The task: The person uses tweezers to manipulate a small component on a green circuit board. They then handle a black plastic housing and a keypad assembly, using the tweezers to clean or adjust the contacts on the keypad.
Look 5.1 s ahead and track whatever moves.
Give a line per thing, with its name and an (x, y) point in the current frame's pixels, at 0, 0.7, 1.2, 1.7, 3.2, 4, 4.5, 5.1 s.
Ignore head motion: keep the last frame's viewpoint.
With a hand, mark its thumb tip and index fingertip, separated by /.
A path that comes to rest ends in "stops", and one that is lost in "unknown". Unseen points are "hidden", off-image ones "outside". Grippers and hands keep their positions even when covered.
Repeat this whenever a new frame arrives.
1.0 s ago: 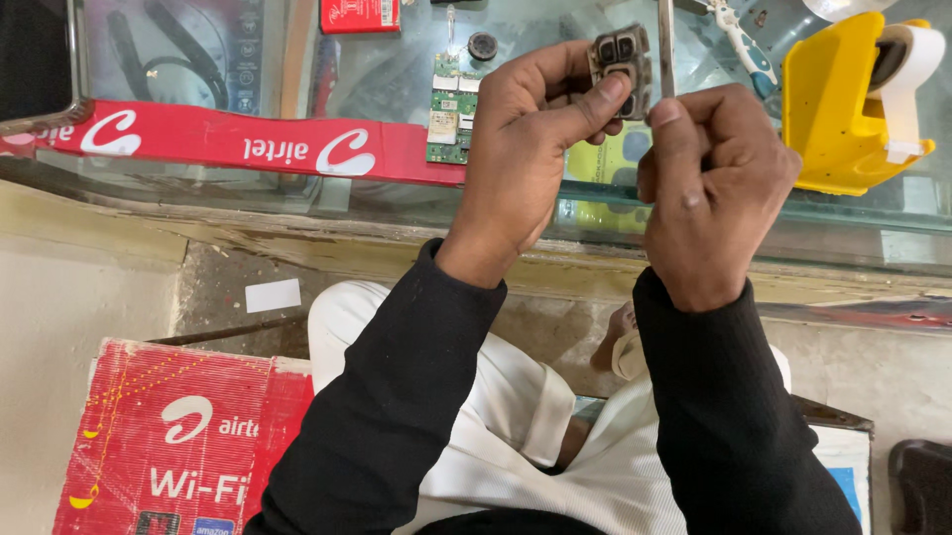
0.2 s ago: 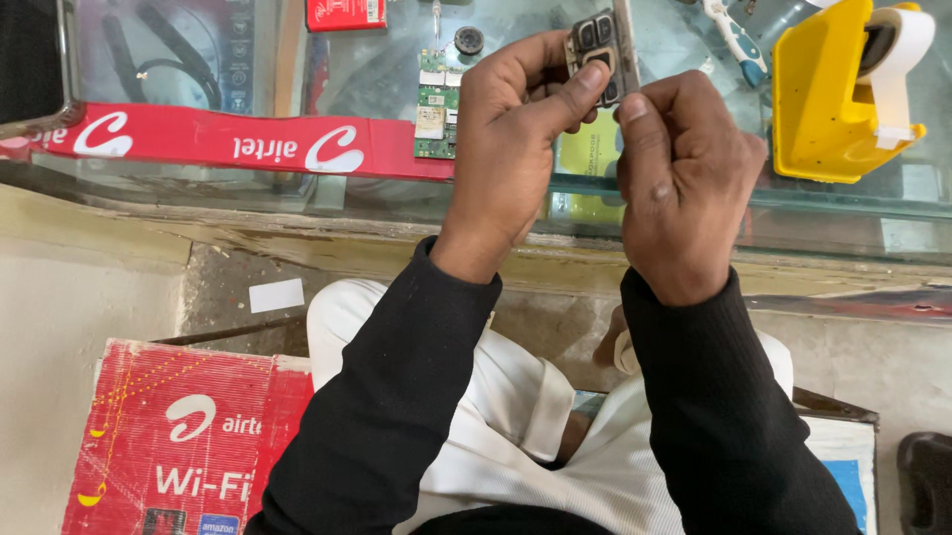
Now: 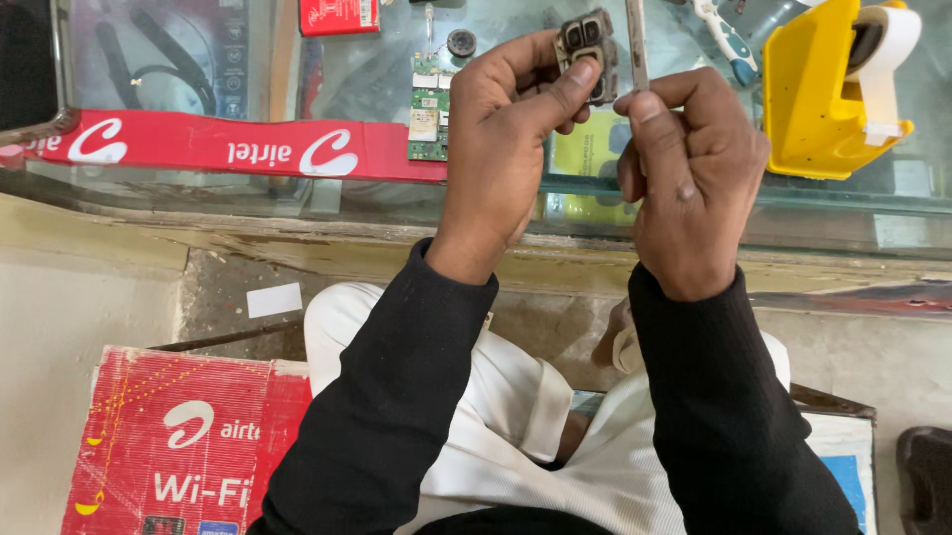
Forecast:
small black phone keypad: (588, 56) (583, 63) (587, 65) (590, 66) (601, 91) (604, 86) (596, 83) (594, 80)
metal tweezers: (640, 62) (615, 67) (621, 69) (623, 73) (624, 64) (656, 62) (618, 68) (666, 56)
left hand: (594, 66)/(603, 53) (586, 71)/(596, 48) (593, 72)/(603, 56) (591, 76)/(600, 49) (601, 79)/(602, 46) (596, 75)/(591, 44) (594, 69)/(588, 32) (588, 73)/(584, 29)
right hand: (648, 88)/(635, 119) (627, 107)/(635, 82) (621, 103)/(636, 76) (632, 105)/(644, 87) (650, 94)/(641, 86) (657, 91)/(654, 87) (644, 97)/(639, 94) (673, 78)/(669, 77)

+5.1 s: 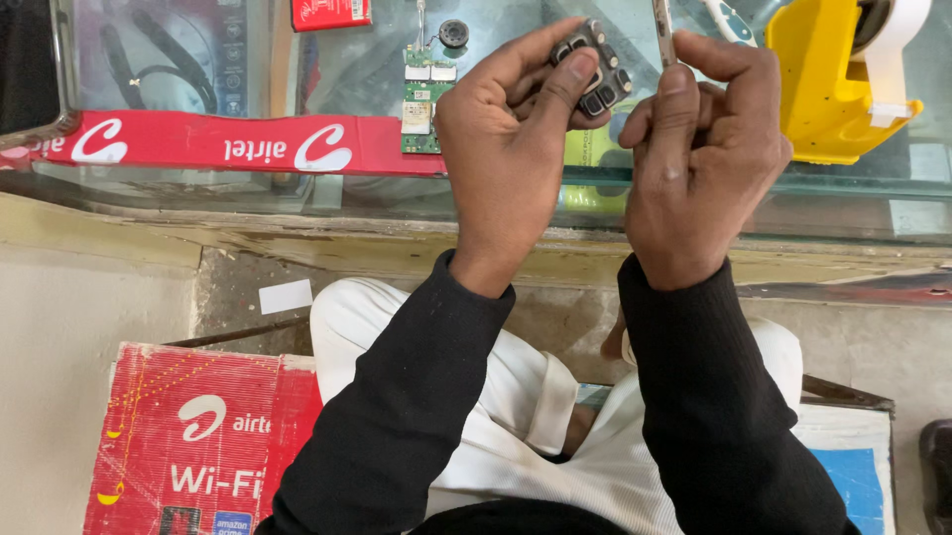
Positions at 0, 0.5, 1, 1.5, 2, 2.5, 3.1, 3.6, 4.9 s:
small black phone keypad: (593, 68) (578, 58) (585, 68) (579, 73) (579, 77) (577, 71) (574, 75) (575, 73) (571, 84)
metal tweezers: (666, 42) (618, 57) (627, 62) (636, 63) (609, 64) (620, 61) (604, 63) (606, 64) (594, 60)
left hand: (587, 62)/(583, 16) (595, 72)/(573, 15) (589, 71)/(571, 23) (584, 76)/(574, 31) (581, 75)/(569, 19) (579, 68)/(572, 22) (576, 68)/(566, 14) (578, 65)/(573, 14) (572, 54)/(580, 36)
right hand: (674, 64)/(671, 63) (639, 83)/(638, 80) (648, 89)/(652, 82) (654, 77)/(659, 87) (632, 88)/(639, 101) (639, 87)/(642, 92) (627, 91)/(633, 97) (631, 92)/(636, 103) (627, 82)/(634, 107)

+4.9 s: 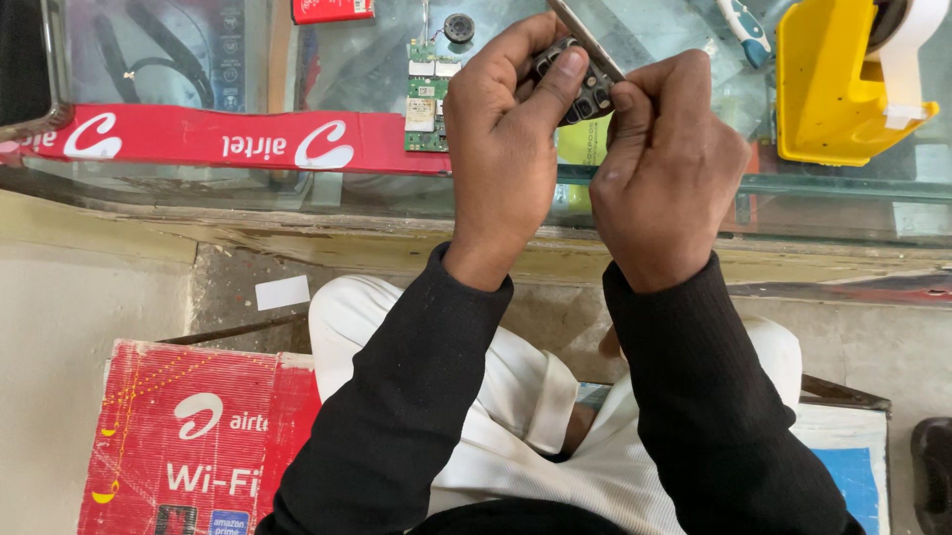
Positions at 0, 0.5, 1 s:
small black phone keypad: (576, 80) (576, 77) (573, 60)
metal tweezers: (599, 56) (611, 55) (622, 54)

